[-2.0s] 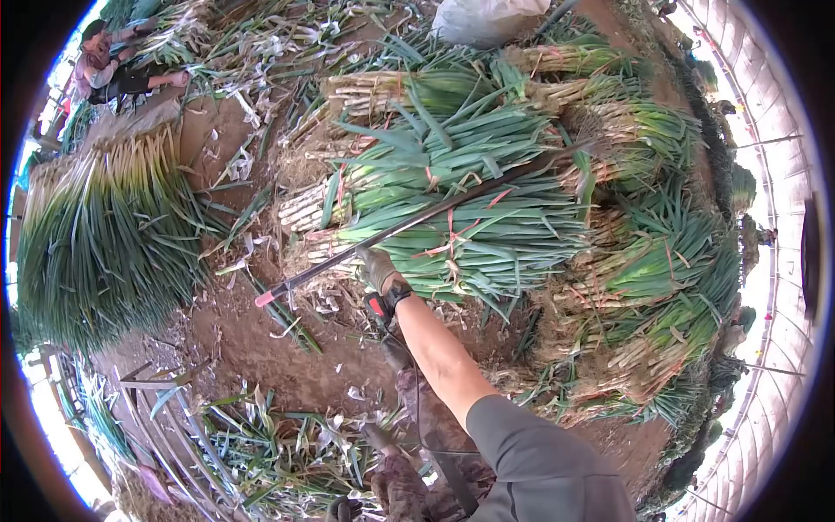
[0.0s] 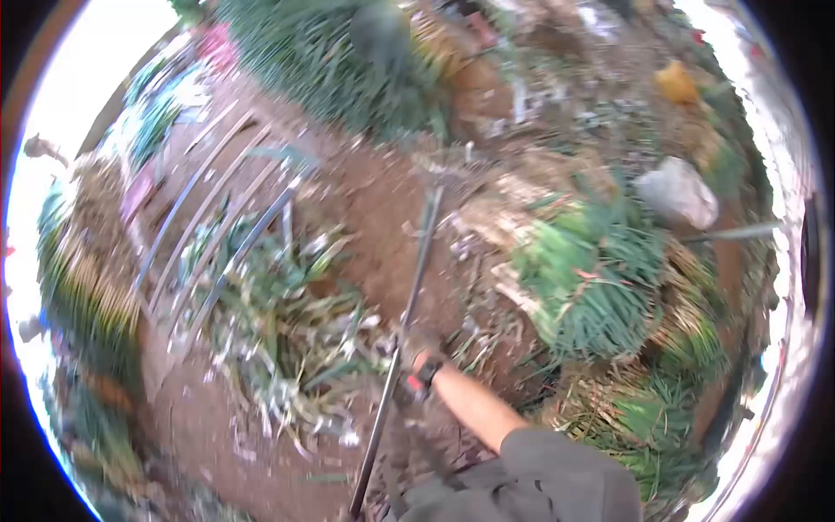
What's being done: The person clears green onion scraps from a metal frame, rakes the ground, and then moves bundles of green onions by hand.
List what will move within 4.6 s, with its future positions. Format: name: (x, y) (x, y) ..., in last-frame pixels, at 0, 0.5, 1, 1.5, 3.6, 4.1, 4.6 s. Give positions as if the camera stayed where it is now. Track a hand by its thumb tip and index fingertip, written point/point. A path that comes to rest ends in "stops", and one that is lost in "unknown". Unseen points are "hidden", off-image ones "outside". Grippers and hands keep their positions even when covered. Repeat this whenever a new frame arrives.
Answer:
long-handled metal rake: (407, 320) (400, 347) (344, 399) (305, 434) outside (348, 513) (349, 489)
pile of green onion scraps: (280, 326) (280, 326) (280, 326) (290, 342) (378, 473) stops
left hand: (364, 513)/(355, 517) (401, 483)/(384, 480) unknown

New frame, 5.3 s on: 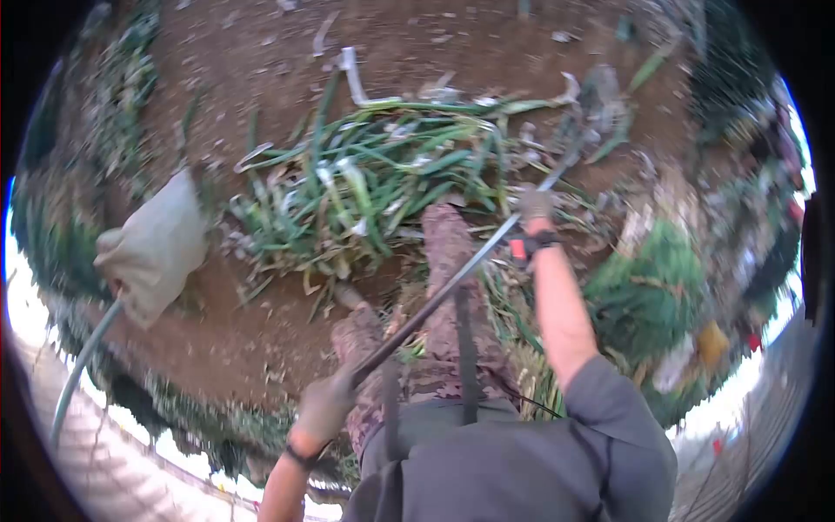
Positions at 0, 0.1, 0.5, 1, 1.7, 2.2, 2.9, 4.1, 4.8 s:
long-handled metal rake: (485, 251) (477, 263) (303, 369) (312, 376) (324, 384) (270, 464) (280, 509) (252, 447) (285, 480)
pile of green onion scraps: (365, 183) (365, 183) (335, 198) (297, 232) (261, 267) (261, 267) (241, 485) (281, 377) (281, 377)
left hand: (357, 391)/(352, 373) (327, 415)/(321, 405) (231, 491)/(226, 488) unknown
right hand: (524, 183)/(526, 192) (507, 205)/(508, 212) (319, 316)/(318, 321) unknown

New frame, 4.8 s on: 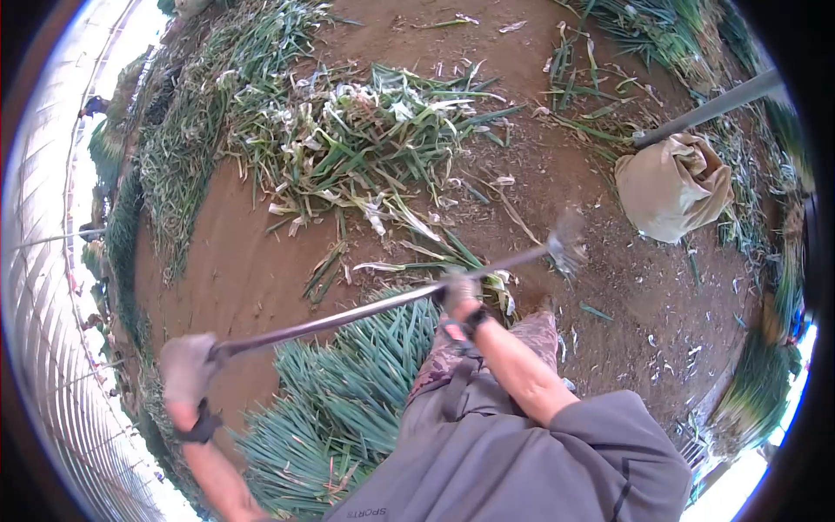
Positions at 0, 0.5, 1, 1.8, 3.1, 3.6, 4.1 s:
long-handled metal rake: (411, 298) (433, 307) (402, 237) (550, 391) (540, 257) (584, 333) (612, 394)
left hand: (222, 355)/(209, 357) (266, 293)/(249, 290) (125, 339)/(114, 327) (544, 374)/(551, 361) (464, 72)/(465, 62) unknown
right hand: (449, 266)/(451, 271) (470, 292)/(468, 295) (419, 233)/(413, 242) (555, 391)/(552, 392) (538, 237)/(524, 250) unknown

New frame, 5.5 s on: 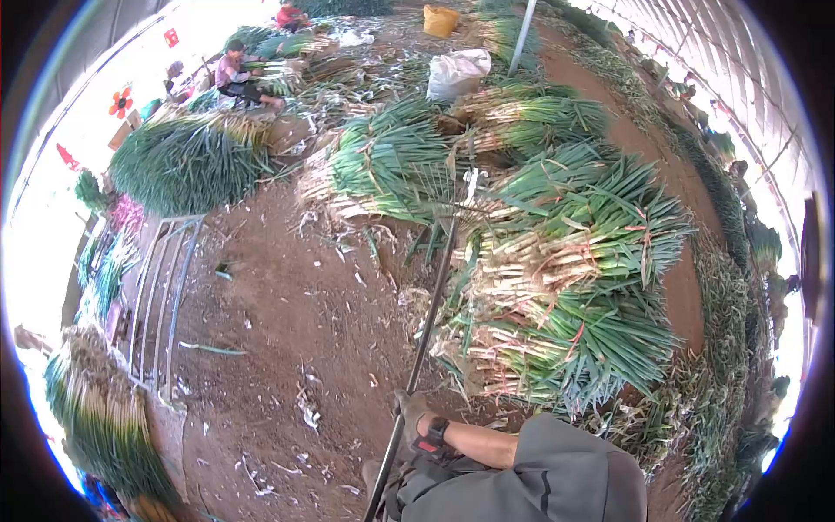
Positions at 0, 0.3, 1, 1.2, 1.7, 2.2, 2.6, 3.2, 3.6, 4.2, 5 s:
long-handled metal rake: hidden (416, 267) (377, 164) (389, 125) (391, 97) (348, 103) stops
tied green onion bundle: (378, 183) (378, 183) (378, 183) (378, 183) (378, 183) (378, 183) (369, 183) (355, 191) (331, 204) (234, 210) (171, 229)

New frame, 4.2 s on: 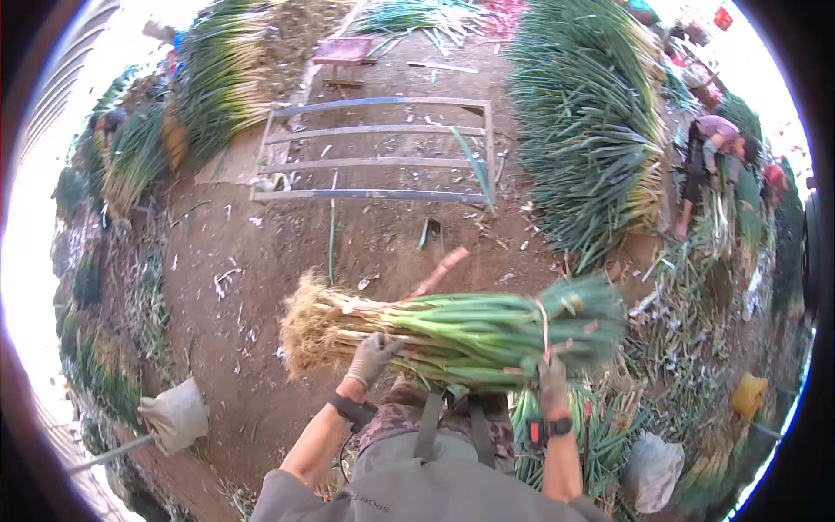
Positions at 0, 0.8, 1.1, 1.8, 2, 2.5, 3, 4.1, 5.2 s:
long-handled metal rake: (600, 458) (600, 458) (600, 458) (600, 458) (600, 458) (619, 457) (594, 447) stops
tied green onion bundle: (457, 337) (467, 143) (469, 153) stops
tied green onion bundle: (564, 425) (564, 425) (564, 425) (564, 425) (564, 425) (564, 425) (560, 421) (523, 403) (473, 167)
left hand: (402, 342)/(389, 351) (476, 171)/(480, 178) (464, 226)/(463, 234) (510, 312)/(505, 311) (544, 345)/(540, 345) (549, 401)/(546, 399) (577, 390)/(577, 381) (541, 389)/(531, 382) (449, 205)/(447, 202)
right hand: (539, 359)/(533, 356) (502, 117)/(505, 121) (537, 274)/(538, 280) (530, 453)/(523, 456) (572, 456)/(561, 453) (624, 439)/(622, 436) (585, 449)/(586, 457) (549, 452)/(549, 450) (492, 381)/(494, 383)

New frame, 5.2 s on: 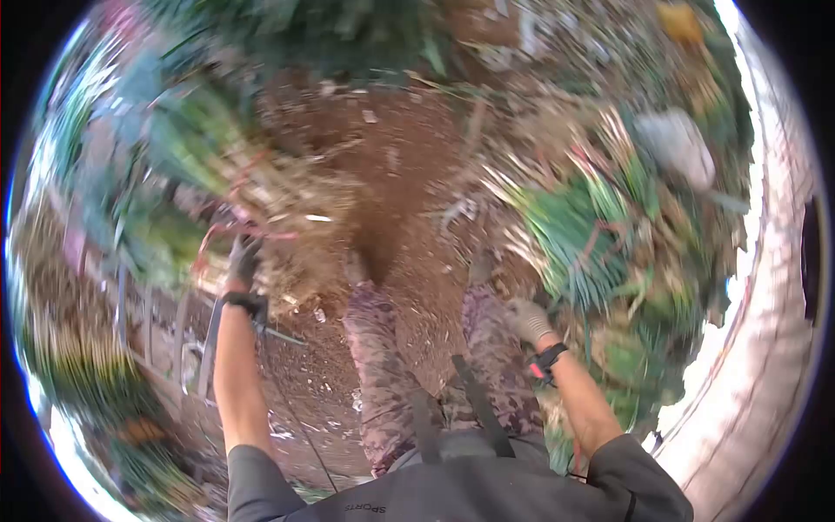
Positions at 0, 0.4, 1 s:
tied green onion bundle: (228, 163) (254, 147) (254, 147)
left hand: (259, 239)/(256, 233) (455, 249)/(450, 236) (536, 209)/(528, 197)
right hand: (506, 313)/(509, 307) (565, 326)/(565, 326) (584, 248)/(591, 250)

